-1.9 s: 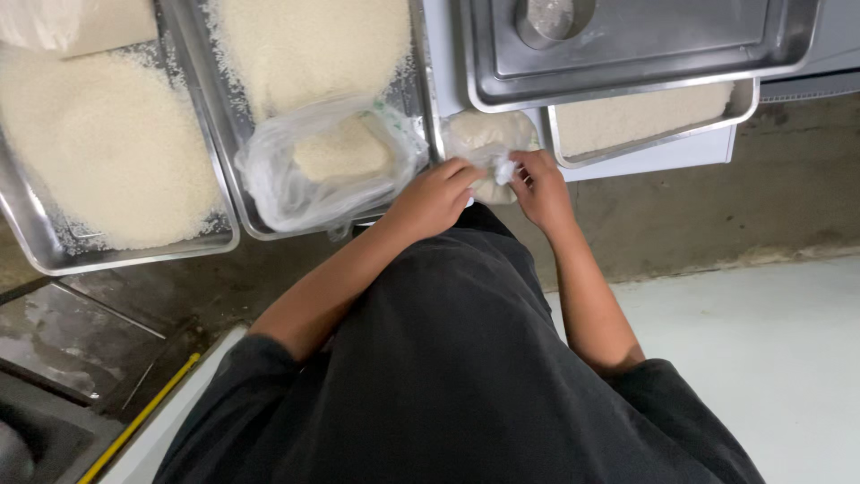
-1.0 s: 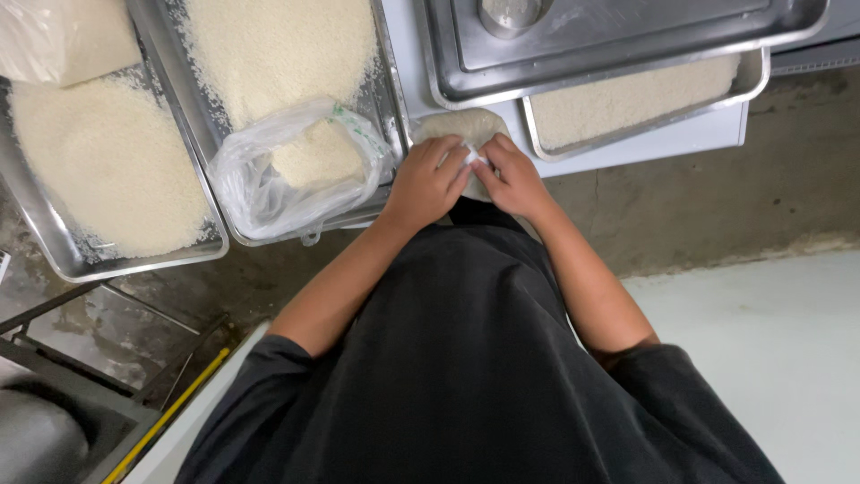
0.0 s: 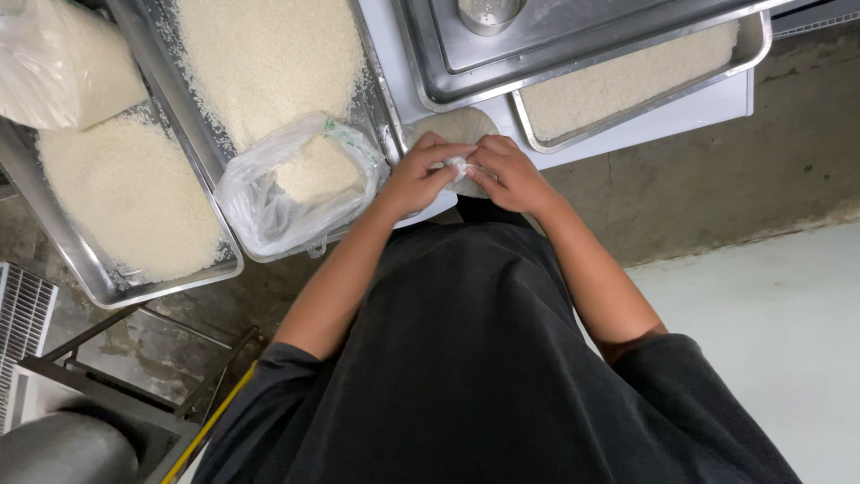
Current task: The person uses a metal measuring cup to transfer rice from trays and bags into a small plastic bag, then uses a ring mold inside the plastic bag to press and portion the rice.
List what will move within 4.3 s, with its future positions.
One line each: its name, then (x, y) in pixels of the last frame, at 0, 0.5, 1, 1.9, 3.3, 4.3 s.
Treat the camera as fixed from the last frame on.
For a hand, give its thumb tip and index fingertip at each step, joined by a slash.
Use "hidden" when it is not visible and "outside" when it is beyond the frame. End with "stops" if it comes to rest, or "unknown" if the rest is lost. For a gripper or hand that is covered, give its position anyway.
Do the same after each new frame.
small clear plastic rice bag: (454, 145) (455, 150) (462, 145) (457, 145) (458, 165) (311, 212)
left hand: (455, 171)/(472, 147) (455, 181)/(472, 171) (460, 173)/(455, 162) (462, 177)/(469, 142) (488, 202)/(503, 178) (306, 198)/(297, 185)
right hand: (467, 173)/(470, 167) (470, 177)/(470, 172) (482, 178)/(475, 160) (468, 156)/(470, 163) (532, 202)/(520, 223) (405, 192)/(399, 153)

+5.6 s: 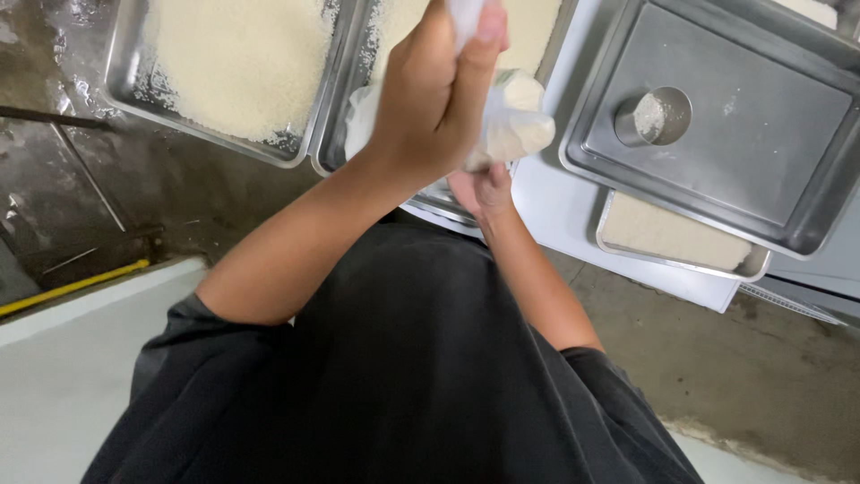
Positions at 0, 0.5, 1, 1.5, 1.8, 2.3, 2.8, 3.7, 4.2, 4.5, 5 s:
small clear plastic rice bag: (503, 118) (481, 124) (461, 127) (451, 132) (419, 132) (428, 136) (430, 127) (422, 122) (414, 115) (408, 114) (397, 121)
wide-mouthed plastic rice bag with rolled rim: (365, 124) (365, 124) (365, 124) (365, 124) (365, 124) (365, 124) (365, 124) (365, 124) (365, 124) (365, 124) (431, 149)
left hand: (478, 44)/(491, 36) (385, 81)/(387, 110) (412, 120)/(414, 119) (404, 153)/(400, 118) (382, 143)/(387, 99) (405, 161)/(407, 119) (428, 147)/(428, 119) (394, 114)/(395, 102) (386, 108)/(385, 100) (375, 123)/(356, 92) (357, 138)/(359, 125)
right hand: (499, 169)/(467, 106) (495, 143)/(511, 110) (472, 134)/(486, 104) (469, 140)/(469, 121) (432, 156)/(429, 125) (447, 151)/(447, 139) (457, 146)/(453, 130) (433, 147)/(449, 115) (429, 137)/(440, 102) (438, 130)/(432, 118) (441, 131)/(430, 116)

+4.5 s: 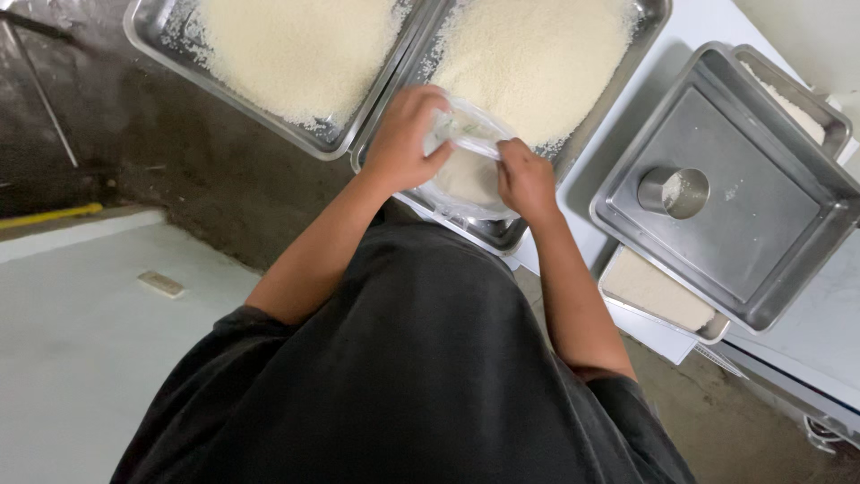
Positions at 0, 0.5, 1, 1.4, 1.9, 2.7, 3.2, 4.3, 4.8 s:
small clear plastic rice bag: (473, 137) (470, 147) (472, 155) (478, 157) (482, 159) (518, 183) (515, 172) (489, 210) (380, 244)
wide-mouthed plastic rice bag with rolled rim: (464, 167) (461, 164) (458, 166) (457, 162) (461, 165) (435, 162) (413, 147) (451, 146) (451, 146)
left hand: (449, 144)/(442, 111) (412, 146)/(418, 134) (413, 149)/(425, 107) (412, 148)/(422, 103) (415, 148)/(423, 108) (425, 138)/(402, 121) (373, 102)/(379, 86) (451, 186)/(460, 167) (357, 226)/(371, 217)
right hand: (498, 160)/(496, 148) (510, 167)/(505, 151) (523, 157)/(516, 143) (532, 150)/(522, 132) (533, 149)/(521, 129) (601, 180)/(601, 167) (603, 191)/(598, 190) (536, 250)/(538, 240) (436, 221)/(386, 217)

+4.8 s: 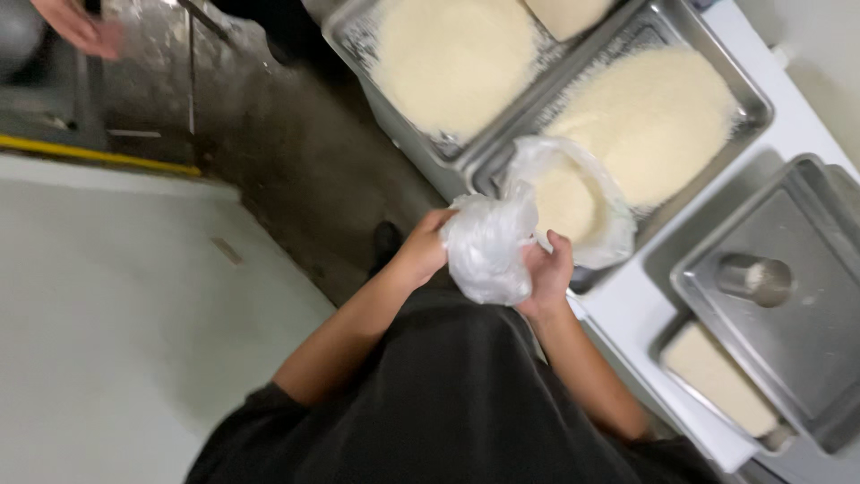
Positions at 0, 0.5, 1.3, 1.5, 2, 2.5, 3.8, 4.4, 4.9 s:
small clear plastic rice bag: (489, 247) (453, 214) (464, 84) (384, 42) outside outside outside outside outside
left hand: (473, 226)/(484, 223) (379, 195)/(375, 119) outside outside outside outside outside outside outside
right hand: (552, 238)/(502, 225) (446, 186)/(453, 167) (444, 7)/(427, 3) outside outside outside outside outside unknown

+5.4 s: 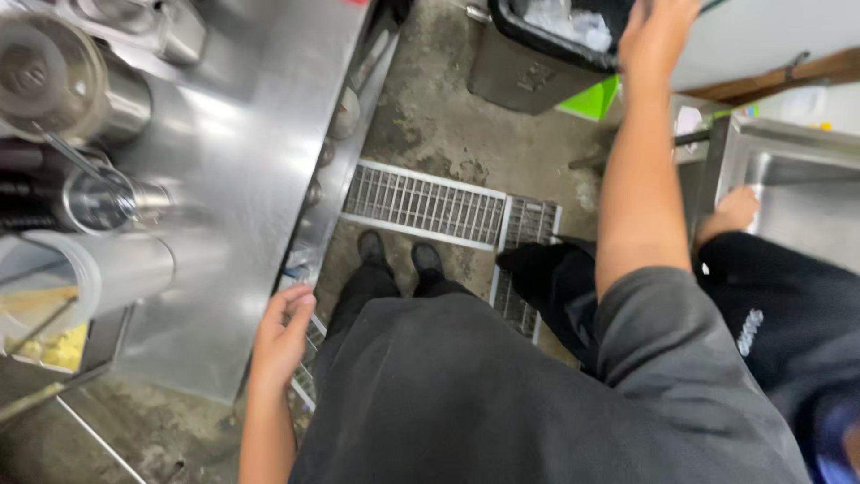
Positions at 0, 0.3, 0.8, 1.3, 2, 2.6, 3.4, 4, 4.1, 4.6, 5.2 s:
left hand: (311, 301)/(310, 289) (329, 228)/(324, 218) (290, 240)/(282, 235) (335, 394)/(327, 393) outside outside outside outside outside outside outside

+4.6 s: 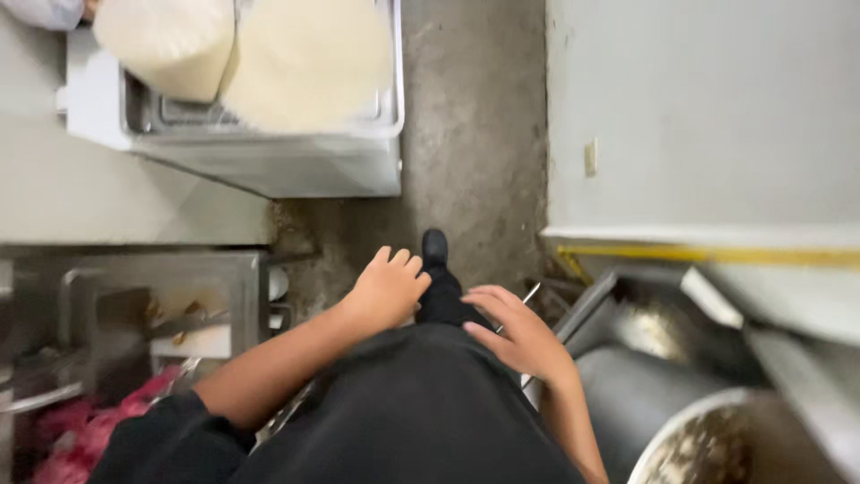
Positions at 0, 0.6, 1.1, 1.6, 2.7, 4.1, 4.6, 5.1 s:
left hand: (413, 307)/(417, 280) outside outside outside outside outside outside outside
right hand: (468, 328)/(465, 297) outside outside outside outside outside outside outside

